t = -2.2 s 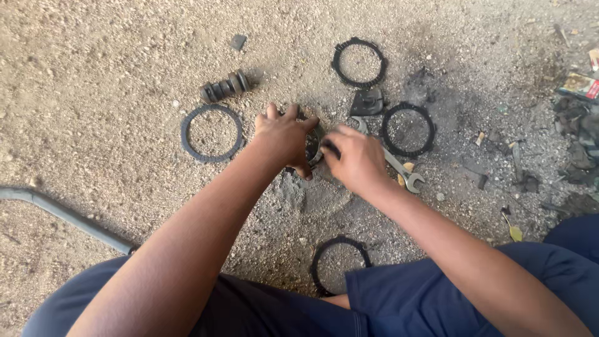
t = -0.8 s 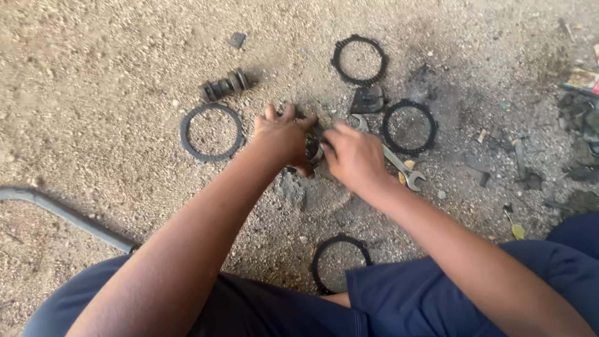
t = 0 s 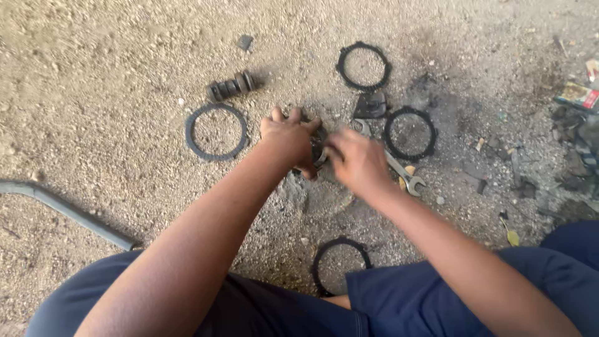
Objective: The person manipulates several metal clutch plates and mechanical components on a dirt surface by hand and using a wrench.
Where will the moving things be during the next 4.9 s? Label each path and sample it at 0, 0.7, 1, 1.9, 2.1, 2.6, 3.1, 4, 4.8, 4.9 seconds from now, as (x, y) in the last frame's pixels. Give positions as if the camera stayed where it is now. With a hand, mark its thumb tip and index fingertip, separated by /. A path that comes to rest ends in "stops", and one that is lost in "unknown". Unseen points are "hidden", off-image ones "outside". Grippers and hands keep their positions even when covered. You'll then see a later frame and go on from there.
small folded piece of dark sandpaper: (332, 152) (324, 159) (325, 158) (331, 154) (334, 151) (335, 151) (345, 142) (348, 144) (338, 152) (333, 162)
right hand: (329, 154)/(328, 143) (332, 164)/(330, 162) (331, 162)/(325, 154) (333, 164)/(327, 156) (335, 157)/(330, 151) (333, 155)/(332, 152) (345, 141)/(344, 134) (344, 147)/(343, 137) (336, 154)/(334, 143) (333, 161)/(330, 151)

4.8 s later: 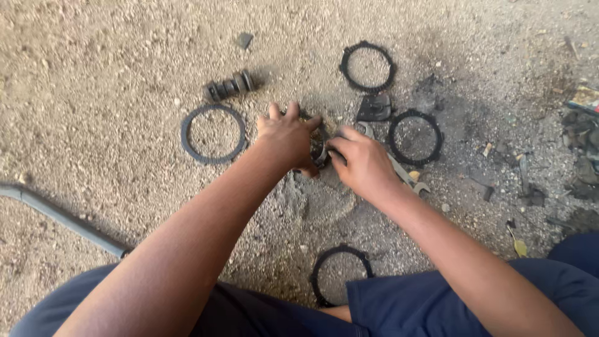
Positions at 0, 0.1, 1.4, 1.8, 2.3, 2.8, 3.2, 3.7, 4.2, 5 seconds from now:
small folded piece of dark sandpaper: (335, 154) (330, 164) (331, 155) (327, 160) (331, 159) (340, 151) (333, 154) (335, 161) (330, 161) (346, 136)
right hand: (334, 156)/(332, 144) (330, 163)/(327, 153) (329, 161)/(328, 149) (327, 159)/(326, 152) (328, 161)/(327, 152) (333, 153)/(336, 137) (329, 156)/(328, 149) (329, 158)/(328, 149) (330, 162)/(328, 153) (348, 140)/(342, 136)

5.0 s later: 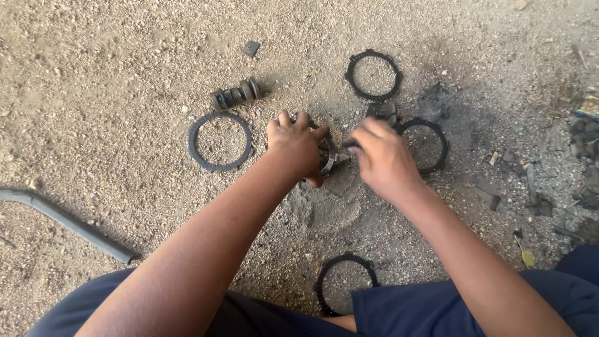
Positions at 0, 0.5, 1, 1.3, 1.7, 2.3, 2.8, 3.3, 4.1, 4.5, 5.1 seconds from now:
small folded piece of dark sandpaper: (352, 144) (348, 146) (343, 144) (333, 154) (323, 169) (323, 167) (322, 166) (325, 168) (339, 159) (326, 166) (346, 152)
right hand: (354, 148)/(348, 144) (362, 152)/(345, 141) (358, 149)/(343, 139) (348, 163)/(333, 155) (347, 172)/(329, 167) (347, 172)/(333, 163) (336, 168)/(330, 166) (343, 166)/(338, 168) (351, 162)/(338, 155) (336, 167)/(331, 164) (352, 159)/(341, 149)

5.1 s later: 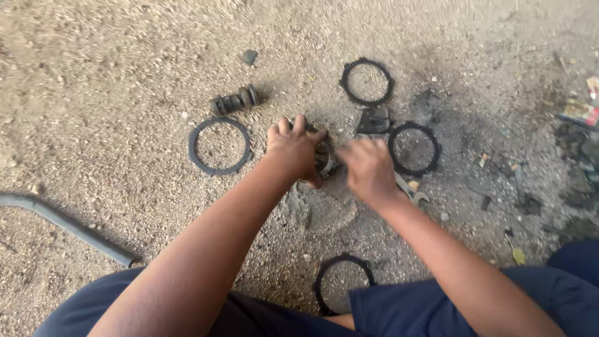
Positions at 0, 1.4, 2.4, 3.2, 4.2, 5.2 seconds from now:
small folded piece of dark sandpaper: (343, 155) (385, 149) (335, 167) hidden (327, 180) (341, 171)
right hand: (349, 162)/(338, 152) (378, 150)/(375, 142) (340, 184)/(333, 167) (339, 178)/(330, 162) (336, 190)/(333, 186) (336, 178)/(337, 174)

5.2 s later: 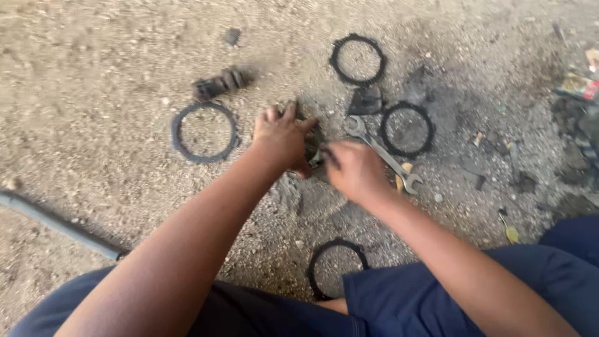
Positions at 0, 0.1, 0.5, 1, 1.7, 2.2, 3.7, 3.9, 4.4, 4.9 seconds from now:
toothed metal clutch plate with shiny patch: (293, 141) (294, 137) (294, 141) (294, 142) (294, 141) (296, 140) (319, 117) (322, 117) (318, 114) (309, 115)
small folded piece of dark sandpaper: (330, 156) (322, 169) (332, 153) (333, 157) (324, 164) (328, 166) (357, 146) (360, 146) (386, 119) (362, 135)
left hand: (309, 181)/(318, 115) (308, 179)/(316, 114) (308, 181)/(316, 117) (308, 183)/(317, 118) (307, 182)/(316, 118) (309, 178)/(318, 114) (328, 172)/(368, 71) (324, 168)/(370, 76) (311, 163)/(367, 81) (305, 161)/(353, 77)
right hand: (326, 164)/(327, 160) (324, 166)/(325, 162) (327, 163)/(325, 155) (328, 162)/(326, 158) (321, 164)/(322, 158) (324, 164)/(325, 160) (340, 153)/(345, 143) (343, 147)/(346, 139) (374, 122)/(375, 119) (359, 138)/(360, 132)

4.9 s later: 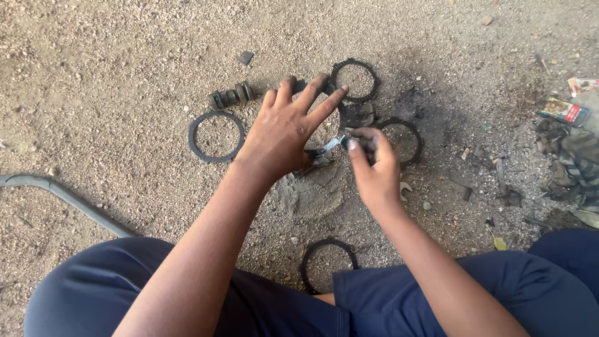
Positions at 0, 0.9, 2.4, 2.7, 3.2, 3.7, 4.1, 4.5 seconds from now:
toothed metal clutch plate with shiny patch: (307, 120) (312, 123) (327, 131) (314, 125) (315, 126) (325, 130) (334, 132) (339, 134)
small folded piece of dark sandpaper: (355, 141) (345, 153) (359, 144) (351, 145) (348, 148) (348, 151) (356, 154) (367, 140)
left hand: (303, 162)/(345, 88) (314, 162)/(341, 89) (324, 165)/(359, 100) (317, 165)/(342, 89) (321, 164)/(344, 85) (320, 165)/(356, 101) (325, 155)/(368, 102) (338, 176)/(368, 96)
right hand: (351, 144)/(353, 138) (335, 155)/(333, 150) (352, 142)/(353, 152) (355, 145)/(349, 145) (342, 151)/(347, 135) (342, 156)/(342, 146) (348, 153)/(349, 147) (357, 136)/(358, 142)

